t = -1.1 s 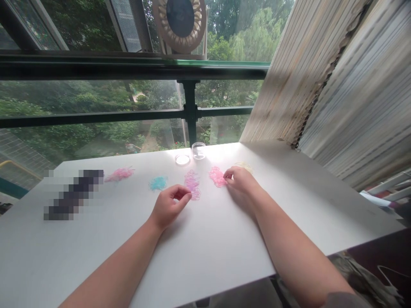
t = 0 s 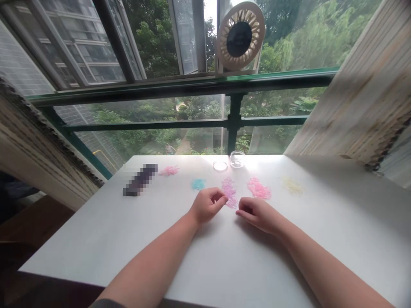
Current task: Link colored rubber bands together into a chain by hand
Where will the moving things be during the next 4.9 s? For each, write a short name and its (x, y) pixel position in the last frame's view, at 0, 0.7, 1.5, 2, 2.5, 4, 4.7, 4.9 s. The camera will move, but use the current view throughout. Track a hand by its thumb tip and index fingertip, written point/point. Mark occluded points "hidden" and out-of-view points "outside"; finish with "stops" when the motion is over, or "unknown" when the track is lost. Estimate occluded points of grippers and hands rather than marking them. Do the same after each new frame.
left hand: (227, 198)/(227, 202) (180, 186)/(170, 180) (183, 189)/(176, 182) (196, 186)/(196, 183) (236, 202)/(237, 201) (230, 205)/(231, 204) (224, 201)/(225, 198) (202, 187)/(204, 185)
right hand: (239, 212)/(245, 215) (238, 212)/(245, 215) (238, 211)/(245, 215) (238, 211)/(243, 214) (240, 205)/(237, 201) (240, 207)/(239, 207) stops

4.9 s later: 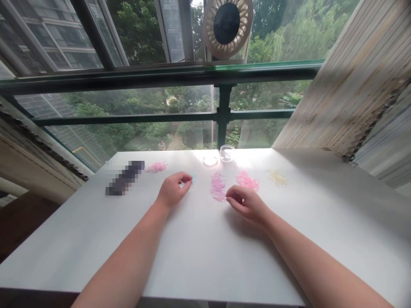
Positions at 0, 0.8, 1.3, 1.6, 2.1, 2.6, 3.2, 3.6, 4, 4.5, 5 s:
left hand: (190, 183)/(193, 181) (185, 181)/(187, 180) (180, 179)/(185, 175) (174, 178)/(177, 173) (172, 178)/(169, 172) (164, 174)/(156, 166) (134, 181)/(127, 170) (166, 175)/(164, 166) (163, 170)/(167, 168) (159, 167)/(160, 165) (159, 168)/(159, 165)

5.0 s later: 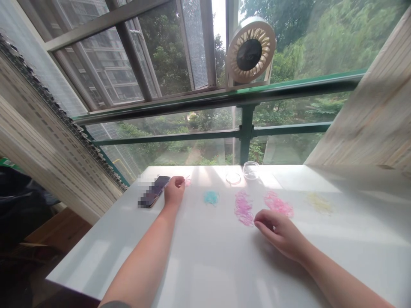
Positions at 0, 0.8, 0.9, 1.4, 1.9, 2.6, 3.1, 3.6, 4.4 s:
left hand: (183, 183)/(183, 180) (225, 203)/(225, 200) (235, 209)/(235, 206) (250, 214)/(246, 208) (249, 219)/(247, 215) (248, 221)/(248, 216) (247, 221)/(247, 217) stops
right hand: (257, 223)/(259, 229) (257, 226)/(255, 224) (257, 225)/(254, 219) (261, 220)/(259, 214) (259, 223)/(258, 221) (258, 224)/(259, 226) stops

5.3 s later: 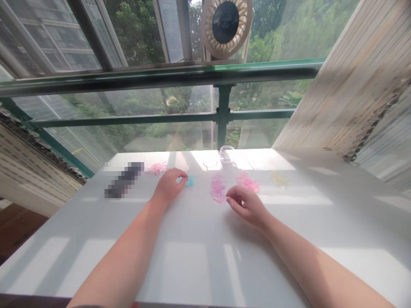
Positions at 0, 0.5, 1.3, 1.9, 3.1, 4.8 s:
left hand: (185, 178)/(187, 179) (184, 179)/(187, 180) (182, 179)/(188, 175) (183, 180)/(189, 174) (181, 173)/(181, 180) (166, 157)/(165, 159)

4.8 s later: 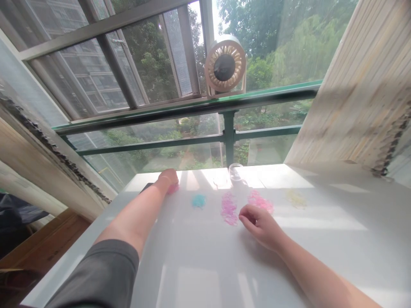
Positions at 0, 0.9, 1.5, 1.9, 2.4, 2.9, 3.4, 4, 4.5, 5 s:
left hand: (179, 177)/(178, 178) (232, 216)/(232, 217) (233, 219)/(232, 220) (233, 220)/(231, 220) (231, 221)/(230, 221) (232, 222)/(231, 221) (232, 223)/(231, 223) (233, 224)/(232, 226) (227, 215)/(226, 214) (227, 216)/(227, 214)
right hand: (243, 218)/(244, 223) (238, 225)/(238, 225) (238, 225)/(239, 226) (238, 225)/(240, 227) (241, 225)/(241, 226) (242, 225)/(242, 227) (242, 225)/(241, 225) (243, 227)/(241, 227) (244, 221)/(242, 222) (244, 215)/(241, 216)

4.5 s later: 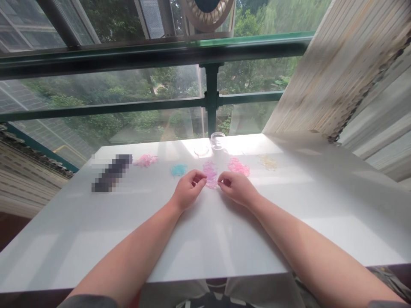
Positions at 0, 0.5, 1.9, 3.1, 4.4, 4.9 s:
left hand: (206, 181)/(206, 180) (207, 181)/(207, 180) (212, 189)/(217, 181) (210, 181)/(214, 178) (204, 180)/(201, 174) (205, 181)/(198, 177)
right hand: (222, 184)/(220, 186) (222, 179)/(220, 181) (220, 180)/(215, 180) (219, 183)/(212, 183) (217, 185)/(204, 177) (218, 187)/(204, 180)

